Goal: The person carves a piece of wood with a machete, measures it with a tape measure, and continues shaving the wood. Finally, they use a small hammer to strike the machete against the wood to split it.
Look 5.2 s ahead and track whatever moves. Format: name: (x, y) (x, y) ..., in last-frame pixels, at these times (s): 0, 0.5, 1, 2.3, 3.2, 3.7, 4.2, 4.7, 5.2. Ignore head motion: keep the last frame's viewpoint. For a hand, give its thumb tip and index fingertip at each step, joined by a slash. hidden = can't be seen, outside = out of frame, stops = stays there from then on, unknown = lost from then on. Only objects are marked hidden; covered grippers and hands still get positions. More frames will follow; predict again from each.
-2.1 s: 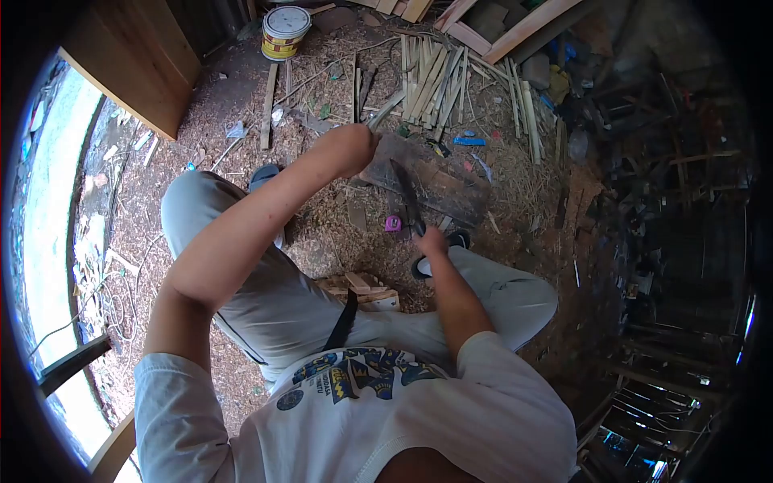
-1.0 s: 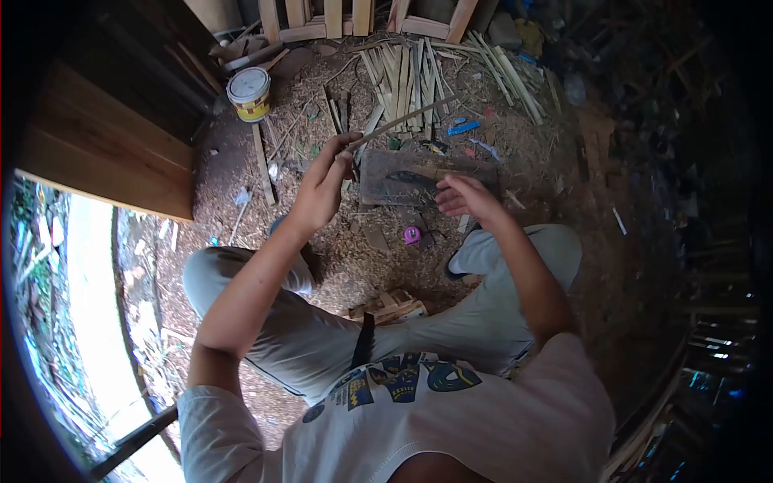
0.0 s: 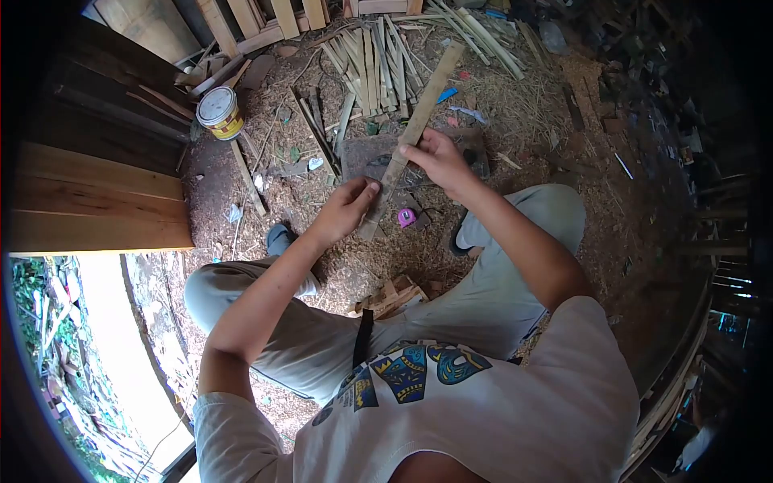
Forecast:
pink and blue tape measure: (406, 217) (406, 217) (406, 217) (404, 217) (402, 233) (403, 237) (438, 68) (437, 56) (453, 64)
flat bamboo strip: (411, 139) (400, 134) (396, 146) (329, 177) (350, 171) (343, 155) (323, 99) (378, 90) (396, 104)
left hand: (375, 185)/(379, 191) (377, 192)/(376, 197) (373, 203)/(372, 199) (340, 186)/(335, 184) (343, 169)/(352, 175) (334, 163)/(346, 160) (308, 139)/(324, 133) (346, 137)/(354, 125) (358, 156)/(367, 142)
right hand: (404, 146)/(402, 143) (387, 172)/(388, 158) (386, 172)/(383, 163) (402, 222)/(407, 214) (405, 229)/(405, 212) (395, 225)/(401, 221) (427, 67)/(427, 57) (443, 48)/(451, 33) (468, 54)/(477, 43)

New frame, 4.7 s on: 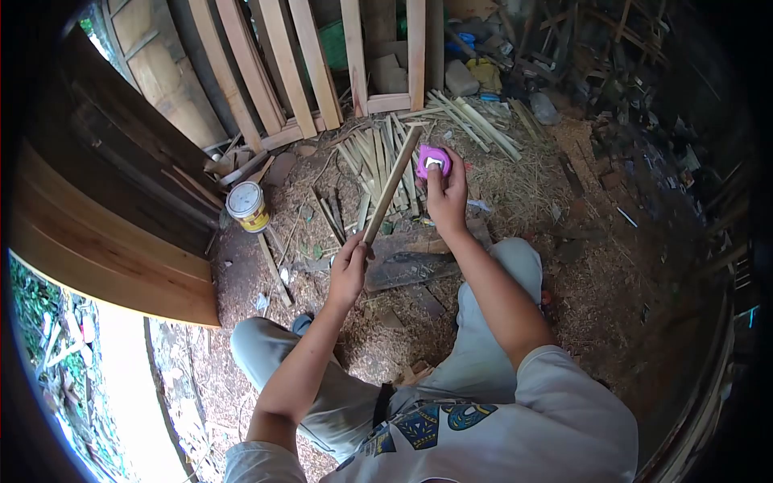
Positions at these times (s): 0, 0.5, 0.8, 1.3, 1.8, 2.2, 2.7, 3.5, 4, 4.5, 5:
pink and blue tape measure: (434, 163) (456, 166) (438, 184) (424, 183) (401, 193) (382, 214) (354, 256) (350, 277) (342, 287) (333, 294) (332, 293)
flat bamboo strip: (385, 203) (401, 214) (392, 218) (382, 219) (374, 221) (359, 220) (330, 234) (310, 230) (278, 232) (268, 242) (269, 245)
left hand: (361, 245)/(368, 234) (372, 260)/(379, 247) (364, 263)/(368, 250) (357, 267)/(360, 253) (359, 265)/(364, 255) (350, 260)/(361, 264) (328, 245)/(338, 246) (303, 230)/(318, 226) (270, 228)/(286, 223) (261, 235)/(271, 228) (259, 239)/(271, 232)
right hand: (432, 165)/(438, 149) (453, 166)/(461, 152) (431, 187)/(438, 173) (418, 187)/(419, 171) (397, 199)/(401, 174) (378, 220)/(378, 192) (353, 265)/(348, 236) (349, 289)/(349, 261) (342, 300)/(338, 272) (334, 306)/(325, 278) (332, 304)/(321, 276)

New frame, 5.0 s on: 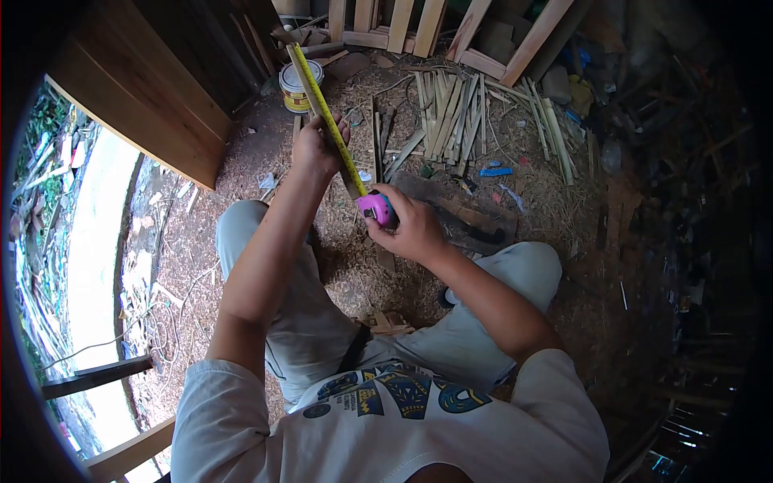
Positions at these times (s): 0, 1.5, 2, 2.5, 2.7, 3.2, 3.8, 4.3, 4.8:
pink and blue tape measure: (377, 209) (384, 206) (383, 199) (386, 198) (390, 197) (402, 185) (414, 167) (503, 134) (453, 175)
flat bamboo strip: (325, 127) (324, 114) (316, 110) (318, 107) (326, 109) (339, 124) (359, 120) (428, 145) (385, 147)
left hand: (317, 116)/(334, 114) (320, 106)/(335, 103) (311, 106)/(324, 100) (314, 106)/(326, 100) (324, 106)/(338, 102) (332, 116)/(346, 111) (363, 130)/(372, 123) (394, 173)/(399, 171) (388, 162)/(389, 149)
right hand: (373, 222)/(378, 186) (379, 223)/(381, 184) (379, 218)/(388, 182) (382, 215)/(391, 189) (387, 213)/(398, 197) (398, 198)/(416, 193) (410, 179)/(425, 177) (496, 140)/(492, 142) (449, 176)/(448, 185)

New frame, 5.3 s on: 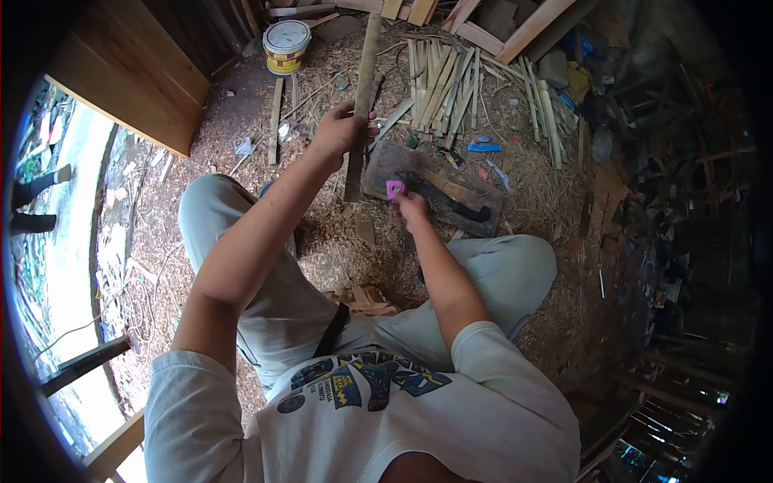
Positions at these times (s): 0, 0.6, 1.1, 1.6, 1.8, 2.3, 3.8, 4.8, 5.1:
flat bamboo strip: (361, 109) (328, 90) (294, 85) (300, 185) (288, 158) (270, 126) hidden (276, 117) (276, 117)
flat bamboo strip: (357, 102) (357, 102) (357, 102) (357, 102) (357, 102) (357, 102) (357, 102) (353, 107) (385, 104)
left hand: (365, 121)/(368, 108) (326, 95)/(331, 83) (284, 91)/(293, 79) (170, 44)/(184, 39) (197, 62)/(202, 64) (191, 49)/(197, 54) (239, 30)/(244, 37) (270, 34)/(270, 38) (290, 43)/(288, 44)
right hand: (395, 192)/(396, 197) (373, 152)/(356, 156) (308, 173)/(308, 163) (313, 195)/(310, 199) (293, 195)/(294, 195) (270, 163)/(271, 162) (314, 168)/(317, 167) (349, 149)/(353, 152) (414, 110)/(418, 105)

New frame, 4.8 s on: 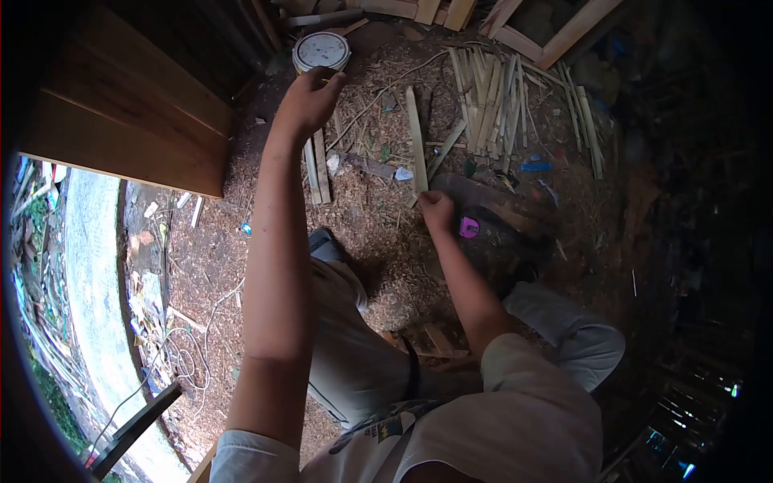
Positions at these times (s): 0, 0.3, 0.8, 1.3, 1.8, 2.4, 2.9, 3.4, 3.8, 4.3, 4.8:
machete with black handle: (507, 232) (507, 232) (507, 232) (507, 232) (507, 232) (507, 232) (504, 230) (492, 238) (524, 273) (562, 235) (512, 235)
pink and blue tape measure: (469, 227) (469, 227) (469, 227) (469, 227) (469, 227) (463, 255) (463, 275) stops
flat bamboo strip: (417, 140) (467, 149) (553, 272) (573, 257) (548, 155) (527, 138) (545, 161) (530, 167) (515, 169) (516, 186) (505, 180)
left hand: (343, 76)/(335, 75) (381, 95)/(369, 89) (579, 278)/(585, 252) (613, 276)/(608, 265) (603, 160)/(595, 145) (577, 127)/(567, 112) (601, 158)/(589, 150) (586, 168)/(567, 165) (566, 169)/(552, 142) (577, 190)/(555, 173) (555, 174)/(525, 172)
right hand: (422, 194)/(425, 195) (512, 172)/(516, 166) (642, 266)/(657, 258) (652, 260)/(664, 250) (526, 237)/(528, 232) (477, 258)/(473, 244) (533, 264)/(542, 248) (506, 296)/(512, 284) (538, 290)/(533, 300) (545, 309)/(540, 310) (505, 296)/(502, 304)

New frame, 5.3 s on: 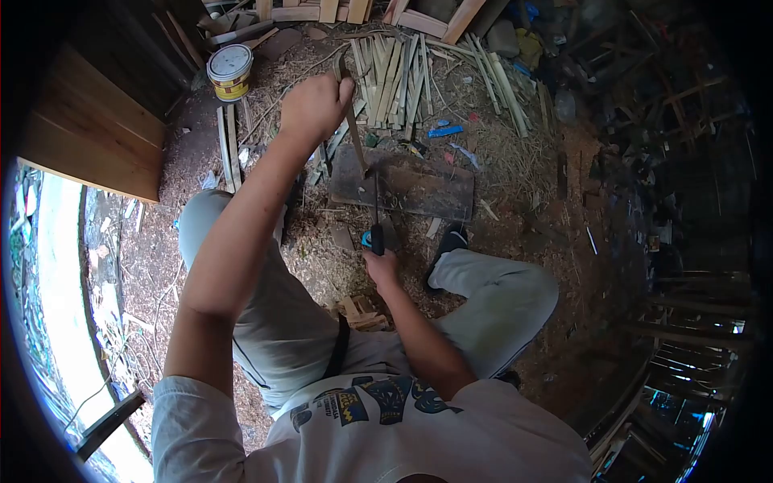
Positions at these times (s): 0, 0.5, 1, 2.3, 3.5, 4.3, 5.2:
machete with black handle: (377, 217) (383, 200) (386, 178) (367, 202) (432, 100) (430, 79) (402, 113)
flat bamboo strip: (351, 120) (351, 122) (355, 125) (364, 134) (355, 130) (351, 132) (363, 140)
left hand: (349, 80)/(331, 91) (351, 86)/(331, 99) (358, 84)/(342, 98) (364, 103)/(344, 113) (347, 95)/(330, 108) (352, 89)/(336, 110) (369, 109)/(350, 124)
right hand: (365, 250)/(368, 257) (363, 244)/(369, 250) (365, 225)/(368, 237) (361, 236)/(367, 242) (385, 171)/(385, 181) (391, 133)/(394, 142) (379, 166)/(382, 175)

